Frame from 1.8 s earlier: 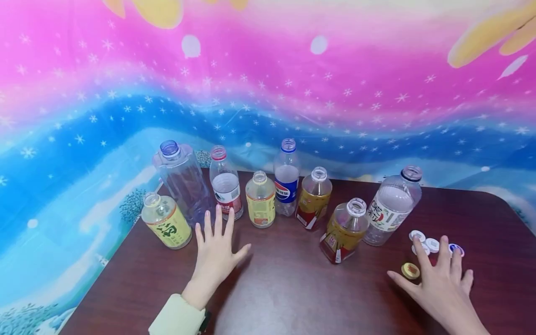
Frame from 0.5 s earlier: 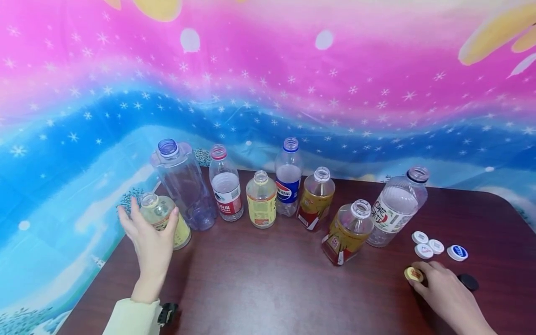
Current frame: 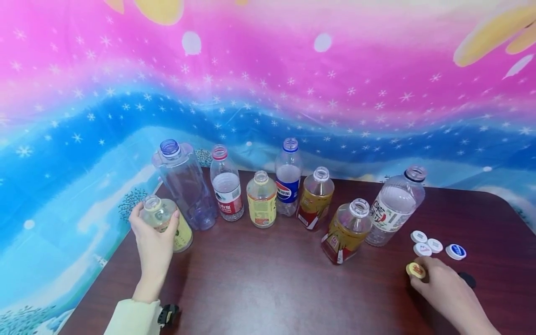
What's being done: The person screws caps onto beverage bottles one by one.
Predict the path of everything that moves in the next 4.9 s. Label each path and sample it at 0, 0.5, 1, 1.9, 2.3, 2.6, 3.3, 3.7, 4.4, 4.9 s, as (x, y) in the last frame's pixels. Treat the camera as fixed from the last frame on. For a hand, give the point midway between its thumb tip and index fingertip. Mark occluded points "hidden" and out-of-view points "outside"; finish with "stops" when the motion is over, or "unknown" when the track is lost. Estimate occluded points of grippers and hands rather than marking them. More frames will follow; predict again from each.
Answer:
small bottle with yellow label: (168, 224) (194, 235) (267, 252) (322, 258) stops
yellow bottle cap: (415, 270) (419, 251) (405, 241) (346, 236) (333, 238) (329, 238) stops
left hand: (159, 208) (187, 220) (271, 234) (334, 252) stops
right hand: (418, 272) (421, 252) (409, 244) (346, 237) (333, 239) stops

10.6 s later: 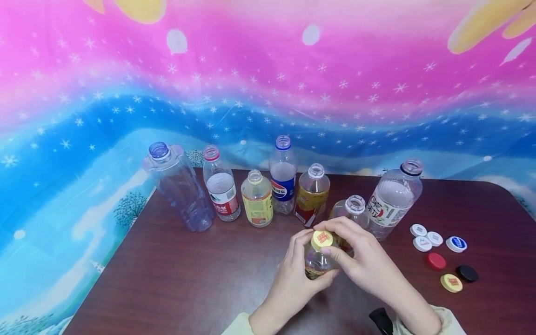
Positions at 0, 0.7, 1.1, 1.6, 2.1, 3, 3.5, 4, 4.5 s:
small bottle with yellow label: (317, 259) (316, 262) (315, 264) (268, 271) (165, 261) (127, 241) (134, 239) (112, 255) (112, 255)
yellow bottle cap: (322, 239) (321, 240) (321, 240) (269, 234) (167, 222) (128, 207) (129, 207) (123, 210) (123, 210)
white bottle cap with red print: (422, 244) (422, 244) (422, 244) (422, 244) (422, 244) (422, 245) (421, 249) (429, 244) (437, 238)
left hand: (330, 253) (333, 254) (326, 253) (274, 251) (175, 237) (135, 220) (136, 220) (107, 217) (158, 180)
right hand: (319, 240) (318, 241) (320, 241) (389, 244) (434, 238) (424, 248) (425, 251) unknown

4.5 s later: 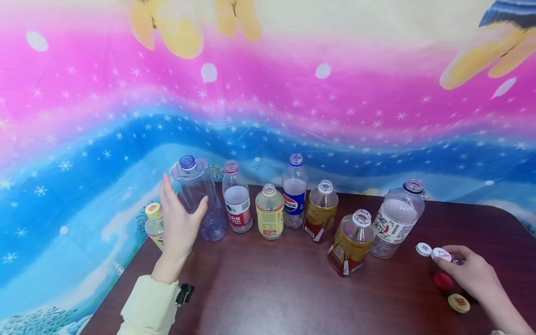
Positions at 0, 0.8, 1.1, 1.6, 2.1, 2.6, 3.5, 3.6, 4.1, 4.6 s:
tall blue-tinted clear bottle: (199, 199) (199, 202) (197, 220) (250, 245) (303, 247) (314, 245) stops
white bottle cap with red print: (441, 254) (443, 246) (450, 241) (437, 218) (377, 195) (334, 200) (320, 203) stops
left hand: (184, 186) (192, 190) (191, 203) (247, 229) (301, 232) (316, 234) stops
right hand: (446, 254) (446, 244) (451, 240) (438, 217) (374, 194) (333, 199) (321, 205) stops

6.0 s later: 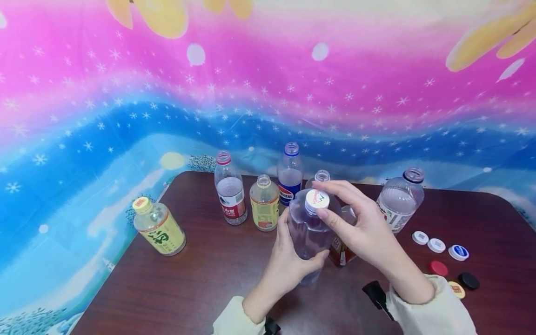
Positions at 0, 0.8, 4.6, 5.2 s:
tall blue-tinted clear bottle: (311, 237) (308, 238) (188, 202) (188, 202)
white bottle cap with red print: (317, 199) (312, 199) (171, 162) (171, 162)
red bottle cap: (439, 268) (439, 268) (451, 252) (443, 250)
left hand: (312, 228) (310, 230) (235, 190) (229, 178)
right hand: (317, 197) (313, 202) (452, 253) (448, 253)

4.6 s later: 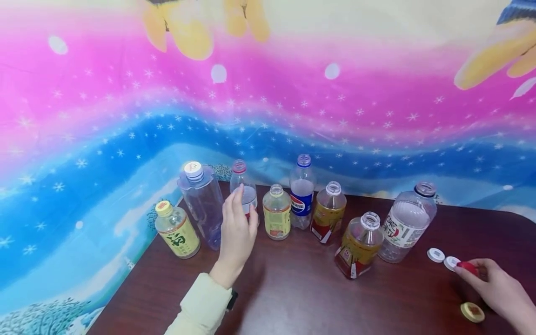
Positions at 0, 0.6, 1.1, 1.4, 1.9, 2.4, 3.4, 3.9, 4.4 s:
clear bottle with red and white label: (244, 195) (246, 194) (249, 195) (250, 201) (258, 224) (311, 249) (333, 253) stops
red bottle cap: (468, 269) (460, 266) (457, 259) (457, 257) (449, 234) (398, 226) (346, 217) (343, 218) (342, 220)
left hand: (249, 196) (244, 185) (248, 186) (250, 190) (259, 207) (315, 234) (338, 248) stops
right hand: (470, 270) (464, 269) (460, 260) (454, 254) (447, 234) (395, 222) (343, 217) stops

